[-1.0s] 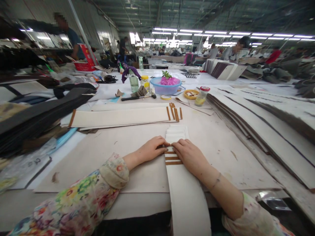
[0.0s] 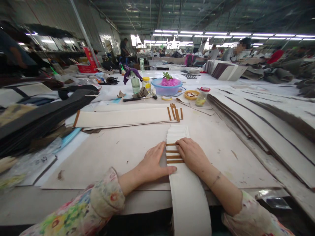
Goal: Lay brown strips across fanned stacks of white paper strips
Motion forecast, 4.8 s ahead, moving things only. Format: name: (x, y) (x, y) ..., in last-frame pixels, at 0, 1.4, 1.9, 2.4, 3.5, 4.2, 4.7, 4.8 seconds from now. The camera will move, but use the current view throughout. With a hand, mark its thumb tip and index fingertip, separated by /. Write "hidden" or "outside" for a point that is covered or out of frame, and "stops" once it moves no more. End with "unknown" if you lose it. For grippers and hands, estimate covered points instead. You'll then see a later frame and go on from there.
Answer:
bundle of white strips with brown ends: (187, 187) hidden (138, 93) (129, 112) stops
fanned stack of white strips: (178, 132) (178, 132) (178, 132) (178, 132) (191, 196) (190, 198) stops
right hand: (178, 146)/(177, 148) (182, 145)/(173, 149) (180, 145)/(173, 150) (177, 151)/(174, 154) (186, 181)/(183, 182) stops

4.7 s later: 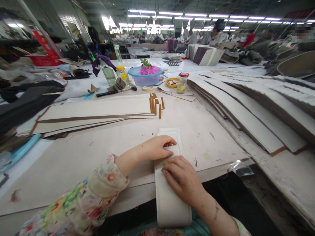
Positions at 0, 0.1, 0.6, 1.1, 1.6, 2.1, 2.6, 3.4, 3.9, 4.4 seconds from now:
left hand: (171, 153)/(178, 146) (169, 153)/(175, 148) (171, 153)/(179, 152) (173, 159)/(179, 156) (169, 155)/(168, 151) (166, 158)/(165, 155) (158, 160)/(159, 154) (150, 161)/(155, 159) (156, 144)/(156, 140) (160, 141)/(160, 135)
right hand: (167, 171)/(163, 174) (166, 171)/(163, 173) (167, 172)/(164, 173) (175, 169)/(171, 164) (175, 157)/(168, 146) (169, 157)/(166, 153) (169, 156)/(163, 153) (171, 164)/(168, 156) (171, 163)/(164, 155) (172, 163)/(165, 156)

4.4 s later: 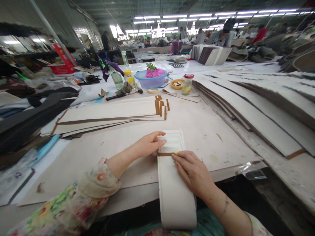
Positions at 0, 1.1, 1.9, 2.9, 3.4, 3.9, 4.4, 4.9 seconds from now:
left hand: (165, 141)/(166, 136) (174, 150)/(180, 150) (167, 151)/(169, 147) (162, 155)/(163, 151) (154, 160)/(162, 156) (159, 140)/(158, 142) (169, 128)/(173, 132) (174, 142)/(176, 138)
right hand: (177, 164)/(170, 156) (177, 163)/(170, 158) (173, 153)/(172, 148) (170, 154)/(163, 149) (168, 158)/(165, 154) (170, 156)/(166, 154) (172, 158)/(166, 154) (173, 158)/(166, 155)

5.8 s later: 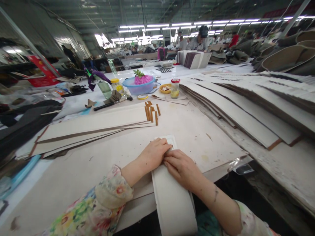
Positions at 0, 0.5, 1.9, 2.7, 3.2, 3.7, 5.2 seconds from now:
left hand: (168, 152)/(173, 150) (159, 153)/(160, 147) (149, 155)/(151, 157) (162, 136)/(163, 136) (168, 144)/(171, 140) (169, 144)/(172, 144) (160, 148)/(161, 149)
right hand: (166, 163)/(162, 163) (163, 153)/(160, 144) (161, 155)/(159, 154) (164, 154)/(162, 155) (164, 154)/(164, 158) (164, 156)/(165, 157) (160, 151)/(164, 149)

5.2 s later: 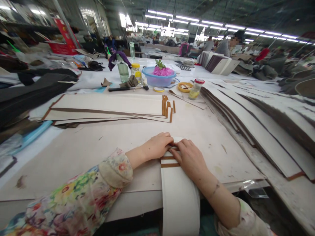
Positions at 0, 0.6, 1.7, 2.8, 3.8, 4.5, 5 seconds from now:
fanned stack of white strips: (179, 189) (180, 188) (176, 193) (177, 197) (178, 191) (178, 192) (180, 195)
left hand: (171, 147)/(172, 149) (168, 148)/(168, 148) (182, 140)/(175, 142) (182, 150)/(182, 152) (171, 147)/(170, 148) (161, 154)/(164, 145) (169, 186)/(164, 149)
right hand: (172, 151)/(175, 149) (171, 150)/(169, 147) (176, 155)/(173, 157) (179, 156)/(177, 160) (170, 153)/(172, 148) (176, 150)/(174, 151) (190, 136)/(183, 147)

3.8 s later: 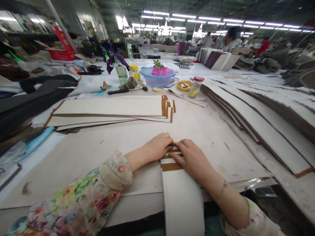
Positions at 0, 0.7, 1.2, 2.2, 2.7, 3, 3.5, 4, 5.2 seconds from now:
fanned stack of white strips: (181, 191) (182, 194) (183, 199) outside (193, 150) (164, 156) (154, 149) (116, 116) (116, 116)
left hand: (173, 147)/(172, 148) (163, 155)/(166, 145) (171, 187)/(165, 150) outside (114, 146)/(125, 121) (146, 154)/(144, 133) (114, 145)/(116, 135) (116, 103)/(115, 93) (163, 139)/(172, 128)
right hand: (172, 154)/(174, 148) (177, 150)/(176, 151) (191, 135)/(185, 146) unknown

